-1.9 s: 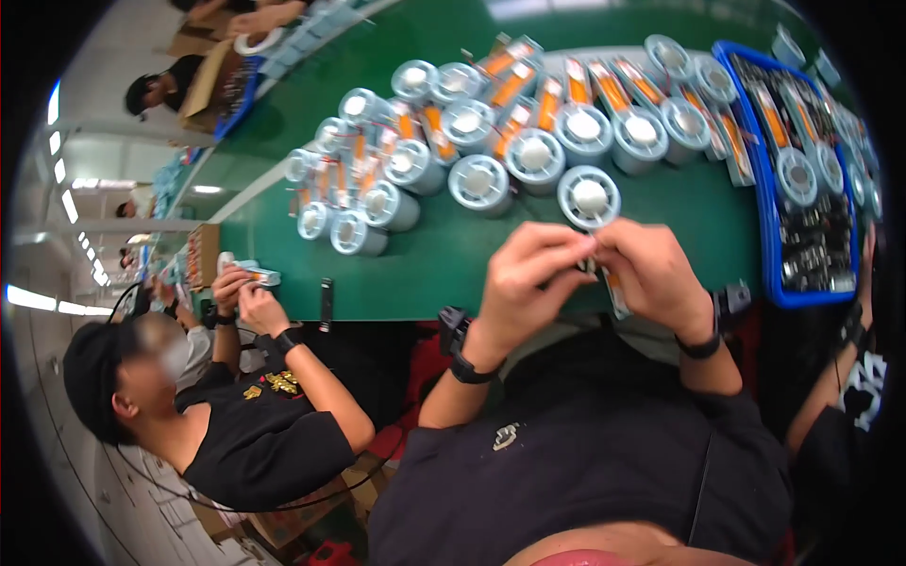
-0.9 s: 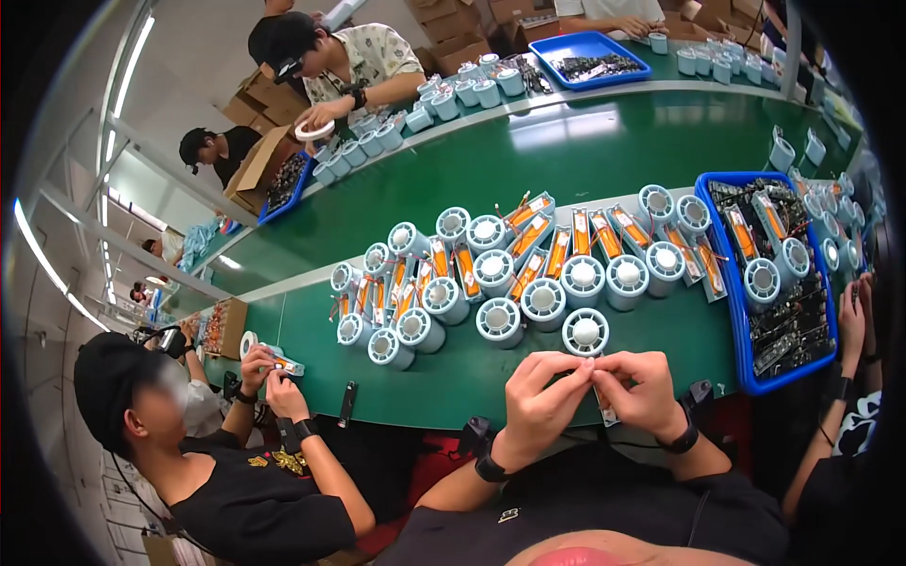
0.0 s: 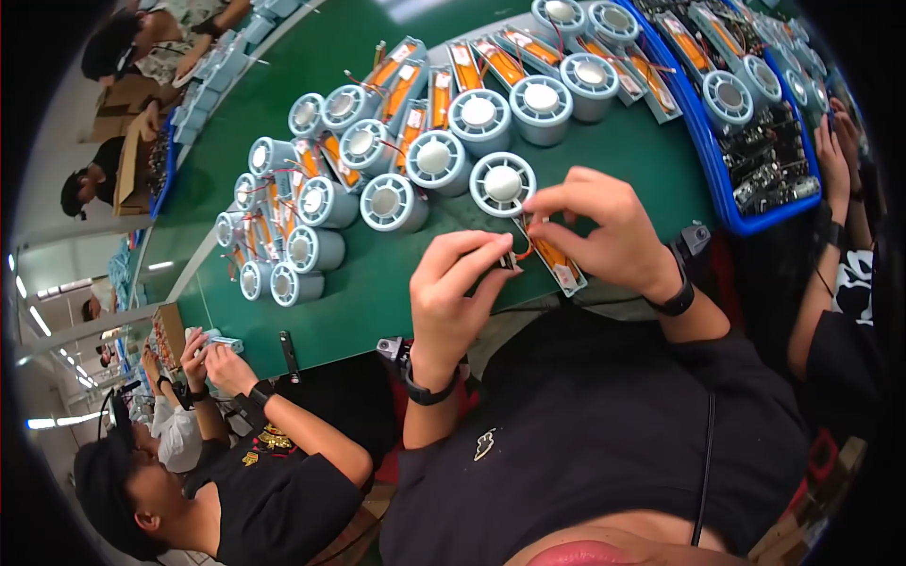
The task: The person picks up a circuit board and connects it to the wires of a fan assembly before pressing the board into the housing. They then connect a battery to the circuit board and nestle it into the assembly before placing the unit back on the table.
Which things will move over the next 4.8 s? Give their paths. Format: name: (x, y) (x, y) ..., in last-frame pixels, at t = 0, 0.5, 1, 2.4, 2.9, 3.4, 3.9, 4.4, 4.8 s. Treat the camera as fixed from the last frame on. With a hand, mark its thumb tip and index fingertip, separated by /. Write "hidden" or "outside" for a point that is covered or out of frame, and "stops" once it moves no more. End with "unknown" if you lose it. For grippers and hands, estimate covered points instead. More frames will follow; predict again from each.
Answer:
narrow black circuit board: (507, 259) (493, 257) (510, 249) (481, 218) (487, 219) (479, 226) (494, 206) (502, 215) (486, 221)
left hand: (507, 273)/(507, 240) (496, 265)/(491, 234) (510, 263)/(512, 230) (514, 269)/(515, 255) (533, 259)/(534, 245) (524, 265)/(521, 252) (530, 254)/(528, 247) (536, 260)/(533, 254) (527, 261)/(520, 250)
right hand: (539, 225)/(534, 207) (568, 232)/(555, 220) (536, 235)/(526, 233) (541, 259)/(527, 252) (549, 251)/(539, 245) (541, 242)/(532, 242) (556, 229)/(545, 227) (558, 238)/(544, 236) (542, 254)/(528, 246)

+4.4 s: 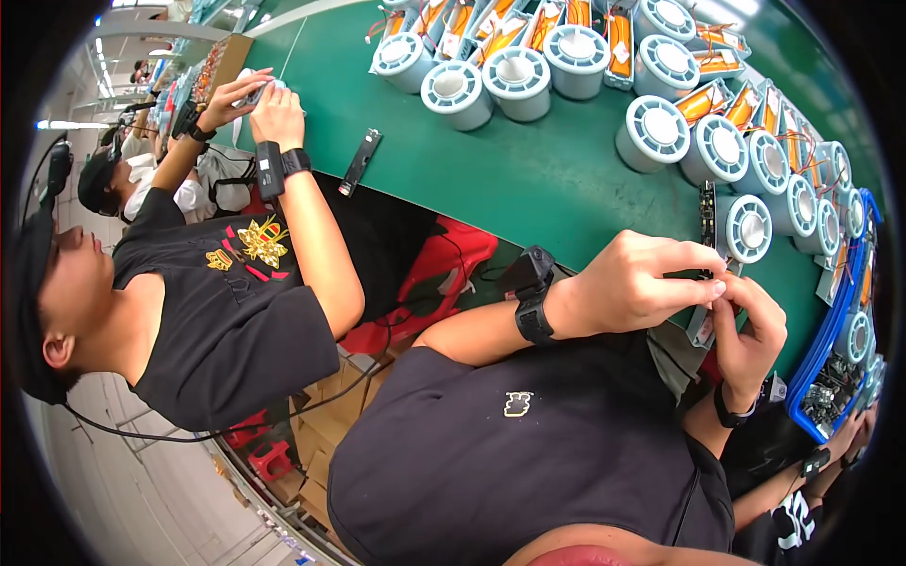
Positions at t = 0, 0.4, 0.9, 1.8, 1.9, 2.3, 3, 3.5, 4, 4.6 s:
narrow black circuit board: (708, 231) (699, 223) (682, 215) (696, 212) (697, 211) (699, 219) (694, 215) (707, 217) (712, 210) (712, 208)
left hand: (706, 292)/(714, 287) (695, 284)/(713, 276) (680, 278)/(696, 272) (691, 269)/(711, 266) (691, 273)/(712, 269) (689, 279)/(711, 269) (691, 280)/(705, 272) (704, 285)/(719, 276) (705, 279)/(720, 265) (706, 278)/(720, 262)
right hand: (720, 289)/(715, 278) (709, 291)/(713, 277) (703, 294)/(707, 279) (715, 289)/(714, 265) (717, 288)/(715, 270) (719, 290)/(722, 284) (709, 284)/(712, 283) (725, 288)/(722, 273) (730, 310)/(726, 273) (722, 305)/(725, 266)

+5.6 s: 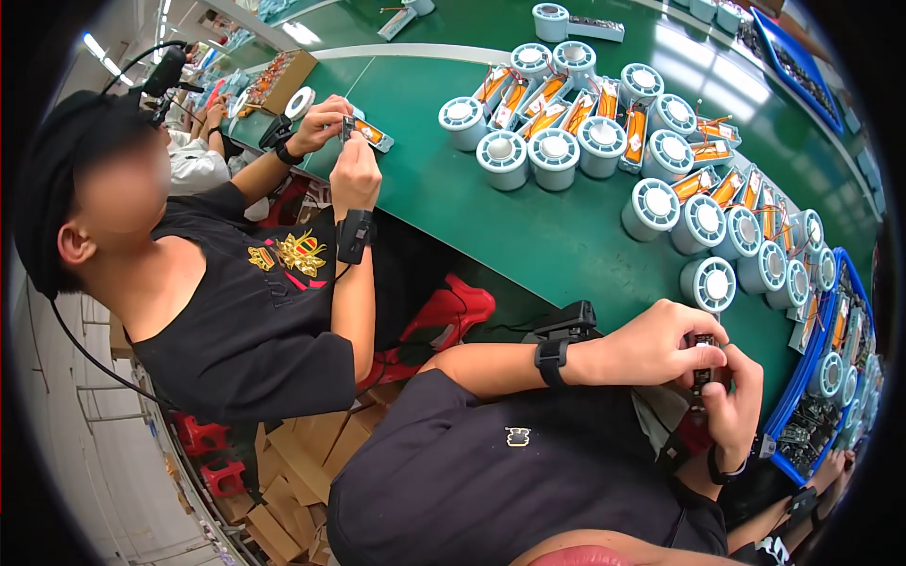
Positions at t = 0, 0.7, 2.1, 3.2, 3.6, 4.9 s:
light blue handheld fan housing with battery: (706, 300) (715, 316) (722, 301) (713, 304) (715, 308) (815, 173)
narrow black circuit board: (702, 361) (733, 345) (729, 345) (714, 334) (716, 345) (826, 176)
light blue handheld fan housing with battery: (408, 14) (408, 14) (408, 14) (408, 14) (408, 14) outside
left hand: (714, 363)/(721, 345) (711, 328)/(719, 323) (703, 326)/(712, 317) (691, 321)/(702, 317) (693, 331)/(702, 326) outside
right hand: (712, 371)/(715, 367) (733, 355)/(740, 350) (724, 349)/(733, 322) (717, 349)/(725, 323) (732, 357)/(723, 337) (736, 385)/(729, 378)

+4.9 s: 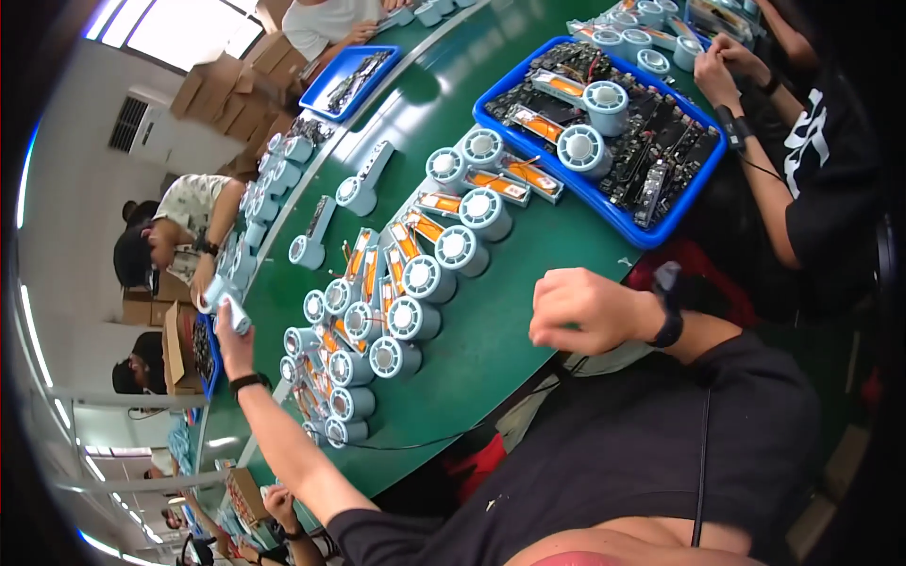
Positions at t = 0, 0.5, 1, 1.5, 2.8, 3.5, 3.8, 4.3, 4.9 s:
light blue handheld fan housing with battery: (225, 301) (465, 338) (470, 321) stops
narrow black circuit board: hidden hidden (635, 165) (503, 405) (446, 373) (467, 358) (471, 358) (492, 355) (467, 346)
left hand: (225, 309)/(233, 307) (494, 365)/(469, 366) (494, 343)/(457, 341) (465, 393)/(490, 373) (453, 364)/(448, 348) (462, 365)/(457, 333) (483, 365)/(470, 338) (500, 366)/(495, 342) (481, 354)/(458, 330)
right hand: (543, 311)/(538, 315) (644, 174)/(629, 166) (640, 172)/(631, 168) (539, 447)/(538, 442) (484, 349)/(474, 347) (482, 347)/(472, 345) (483, 344)/(474, 343) (501, 340)/(494, 328) (486, 319)/(465, 313)

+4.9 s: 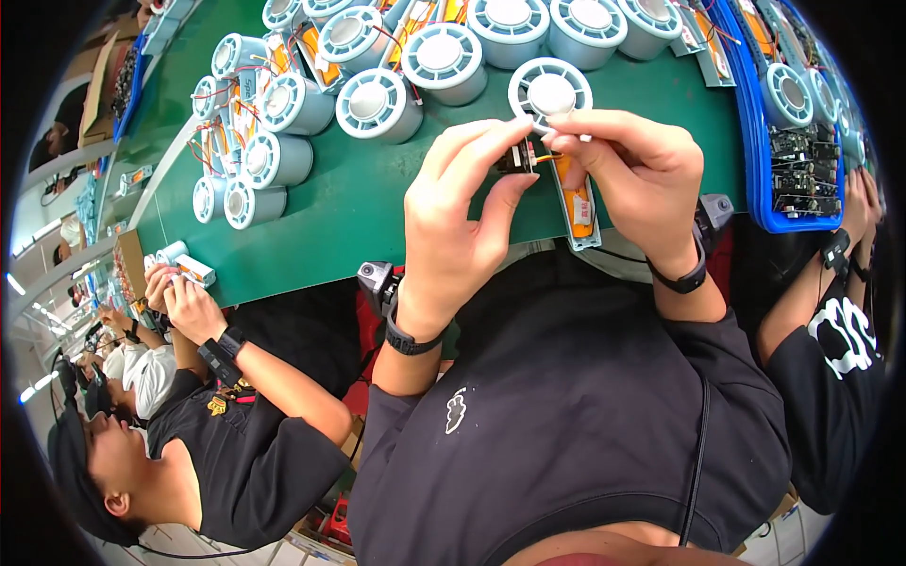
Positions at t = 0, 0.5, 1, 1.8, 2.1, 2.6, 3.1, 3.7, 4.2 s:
narrow black circuit board: (518, 156) (517, 160) (529, 168) (542, 176) (542, 174) (543, 172) (534, 165) (547, 177) (553, 181)
left hand: (526, 176)/(525, 125) (534, 180)/(526, 127) (536, 191)/(540, 145) (545, 182)/(547, 145) (540, 184)/(547, 155) (534, 187)/(549, 143) (541, 192)/(535, 143) (548, 200)/(549, 158) (561, 201)/(569, 167)
right hand: (573, 140)/(554, 112) (562, 152)/(535, 133) (578, 163)/(553, 146) (555, 185)/(547, 165) (555, 184)/(555, 160) (570, 158)/(564, 148) (563, 154)/(561, 137) (570, 163)/(567, 126) (578, 167)/(591, 155)

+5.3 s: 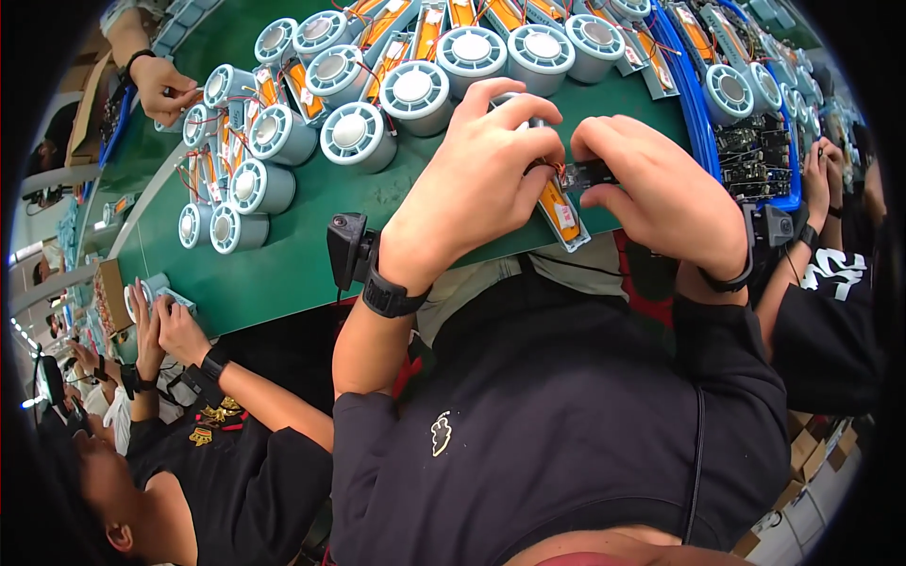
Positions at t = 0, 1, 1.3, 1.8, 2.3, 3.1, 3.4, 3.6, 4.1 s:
light blue handheld fan housing with battery: (535, 163) (552, 156) (548, 148) (546, 144) (528, 148) (534, 147) outside outside outside
narrow black circuit board: (589, 174) (602, 157) (605, 153) (598, 161) (591, 170) (594, 192) hidden hidden hidden
left hand: (541, 168)/(553, 150) (576, 173)/(560, 149) (578, 168)/(561, 146) (584, 165)/(568, 137) (518, 174)/(526, 162) (540, 181)/(530, 171) outside outside outside
right hand: (591, 190)/(593, 164) (594, 167)/(573, 125) (606, 156)/(589, 105) (624, 158)/(611, 134) (575, 180)/(583, 144) (589, 183)/(570, 156) (640, 184)/(600, 143) (612, 182)/(584, 155) (614, 180)/(588, 177)

